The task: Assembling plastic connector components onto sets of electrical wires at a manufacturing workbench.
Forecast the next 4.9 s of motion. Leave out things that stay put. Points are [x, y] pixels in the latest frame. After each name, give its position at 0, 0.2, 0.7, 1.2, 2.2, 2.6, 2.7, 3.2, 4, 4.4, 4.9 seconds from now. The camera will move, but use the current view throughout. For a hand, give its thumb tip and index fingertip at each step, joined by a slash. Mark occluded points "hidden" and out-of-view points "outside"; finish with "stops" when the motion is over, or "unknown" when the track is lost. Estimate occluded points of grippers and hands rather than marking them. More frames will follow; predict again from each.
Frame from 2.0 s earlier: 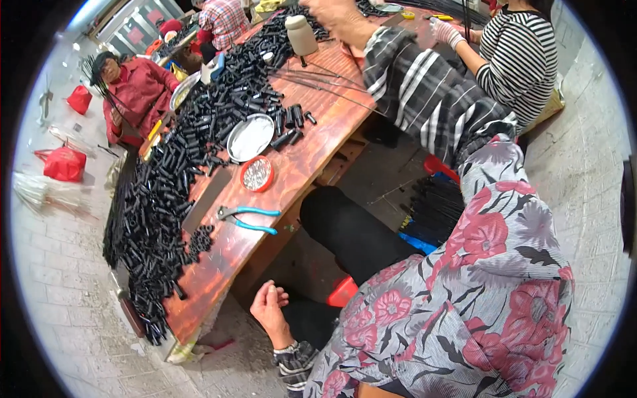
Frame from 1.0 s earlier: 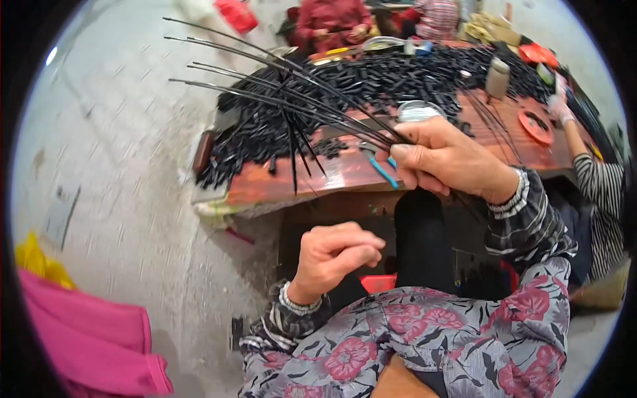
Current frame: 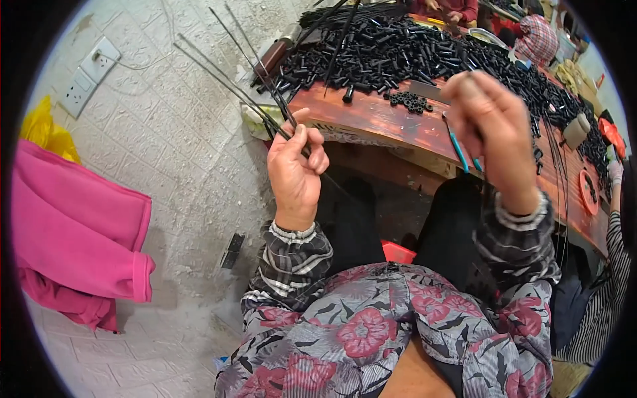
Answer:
bundle of black umbrella ribs: [282, 124] [270, 133] [233, 147] [296, 122] [332, 157] [282, 156] [281, 157] [313, 145] [346, 128] [363, 113] [400, 113]
single black umbrella rib: hidden hidden hidden hidden [581, 170] [581, 170] [581, 170] [591, 181] [400, 90] [358, 86] [368, 54]
left hand: [306, 133]/[312, 120] [293, 138]/[294, 119] [255, 148]/[265, 129] [318, 119]/[328, 119] [307, 141]/[328, 116] [273, 140]/[281, 125] [273, 141]/[280, 126] [303, 134]/[313, 117] [378, 134]/[394, 126] [386, 118]/[401, 107] [402, 89]/[418, 86]
right hand: [471, 91]/[448, 100] [484, 81]/[452, 82] [382, 146]/[372, 146] [379, 169]/[373, 170] [364, 221]/[366, 222] [563, 193]/[566, 193] [567, 213]/[573, 212] [583, 213]/[582, 218] [444, 148]/[443, 147] [417, 186]/[415, 177] [414, 178]/[393, 179]

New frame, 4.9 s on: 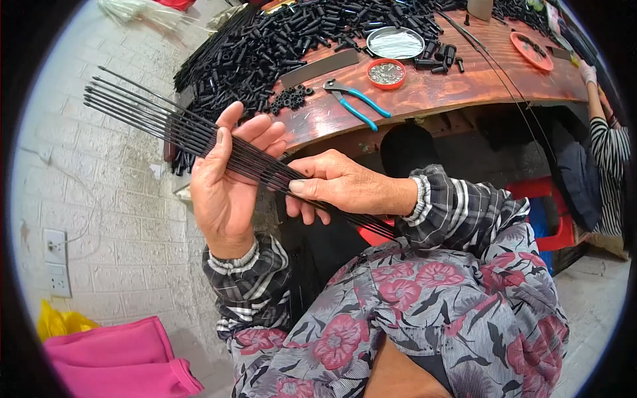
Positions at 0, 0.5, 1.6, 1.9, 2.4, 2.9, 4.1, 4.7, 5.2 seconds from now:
bundle of black umbrella ribs: [244, 157] [252, 73] [312, 140] [306, 141] [311, 118] [320, 115] [314, 104] [319, 109] [319, 109]
blue-handled pliers: [353, 100] [353, 100] [353, 100] [353, 100] [353, 100] [354, 101] [370, 103] stops
thin silver wire: hidden hidden hidden hidden hidden hidden [360, 38] [304, 47] [301, 46]
left hand: [226, 140]/[246, 116] [215, 28]/[252, 15] [264, 102]/[283, 78] [264, 93]/[283, 70] [280, 79]/[295, 72] [282, 68]/[300, 62] [299, 61]/[317, 59] [304, 61]/[322, 61] [308, 61]/[328, 60]
right hand: [298, 200]/[288, 209] [288, 138]/[299, 140] [352, 195]/[350, 190] [357, 198]/[355, 195] [389, 196]/[392, 188] [376, 141]/[380, 122] [378, 37]/[375, 35] [352, 56]/[322, 51] [350, 53]/[332, 54]

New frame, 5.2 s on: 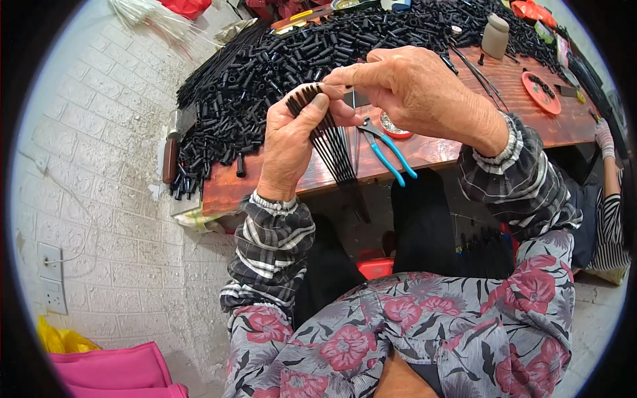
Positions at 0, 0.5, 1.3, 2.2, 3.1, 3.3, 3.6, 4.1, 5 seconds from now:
bundle of black umbrella ribs: [335, 154] [336, 154] [340, 153] [342, 152] [343, 147] [341, 148] [338, 140] [322, 154] [333, 205]
thin silver wire: [322, 85] [324, 83] [331, 79] [328, 83] [303, 88] [297, 91] [297, 92] [287, 122] [332, 232]
left hand: [327, 101]/[348, 101] [328, 99]/[348, 98] [342, 96]/[358, 93] [359, 106]/[366, 102] [353, 100]/[361, 101] [340, 94]/[350, 95] [348, 100]/[356, 92] [368, 133]/[363, 109] [358, 146]/[353, 121]
right hand: [373, 98]/[355, 97] [383, 98]/[346, 89] [375, 78]/[356, 84] [368, 83]/[348, 80] [358, 74]/[340, 49] [391, 145]/[394, 130] [345, 186]/[346, 172] [341, 194]/[338, 179] [345, 223]/[340, 213]

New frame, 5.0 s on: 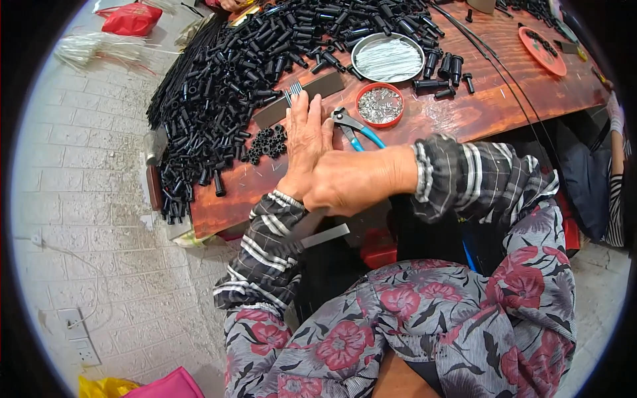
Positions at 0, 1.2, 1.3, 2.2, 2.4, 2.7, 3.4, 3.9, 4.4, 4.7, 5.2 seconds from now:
bundle of black umbrella ribs: [318, 204] [340, 176] [335, 179] [333, 194] [332, 198] [335, 198] [335, 197] [336, 196] [335, 195] [335, 194] hidden
thin silver wire: [320, 237] hidden hidden hidden [314, 357] [307, 349] [305, 343] [303, 338] hidden hidden hidden
thin silver wire: hidden [389, 54] [389, 54] [309, 85] stops
right hand: [333, 225]/[325, 215] [394, 63]/[394, 56] [398, 62]/[398, 56] [331, 86]/[318, 85] [326, 88]/[313, 88] [327, 89]/[312, 89] [332, 91]/[321, 93] [325, 86]/[317, 89] [329, 88]/[316, 96] [328, 86]/[317, 92] [333, 82]/[325, 89]

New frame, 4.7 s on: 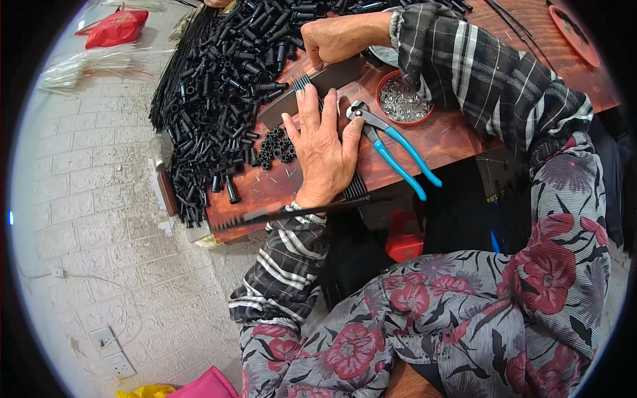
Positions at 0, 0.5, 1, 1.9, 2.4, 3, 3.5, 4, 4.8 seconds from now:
thin silver wire: hidden hidden hidden hidden [292, 319] [302, 291] hidden hidden hidden
thin silver wire: [310, 76] [312, 75] [308, 75] [316, 68] [298, 76] [393, 45] hidden hidden hidden
thin silver wire: hidden hidden hidden hidden hidden hidden [366, 25] [307, 70] [300, 74]
right hand: [337, 70]/[325, 77] [342, 66]/[333, 73] [333, 67]/[320, 75] [335, 65]/[327, 70] [317, 77]/[315, 75] [387, 23]/[380, 15] [372, 6]/[371, 9] [341, 71]/[317, 77] [334, 72]/[312, 78]

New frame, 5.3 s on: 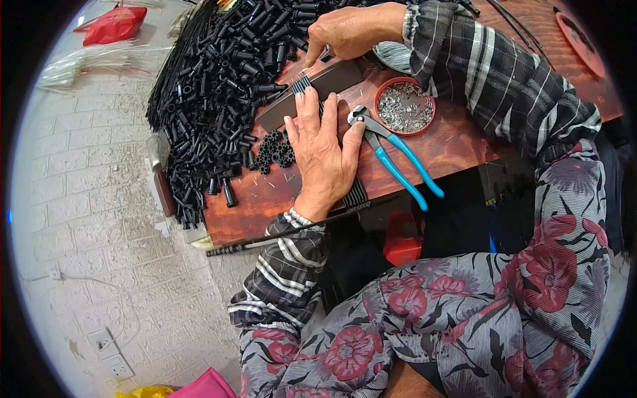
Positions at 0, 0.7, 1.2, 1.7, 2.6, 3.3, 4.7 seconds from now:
bundle of black umbrella ribs: hidden hidden hidden hidden hidden [357, 196] [338, 208]
right hand: [326, 35]/[307, 38] [318, 44]/[300, 50] [312, 49]/[302, 51] [310, 51]/[304, 50] [307, 50]/[299, 50] [315, 65]/[295, 60] [266, 88]/[280, 87]

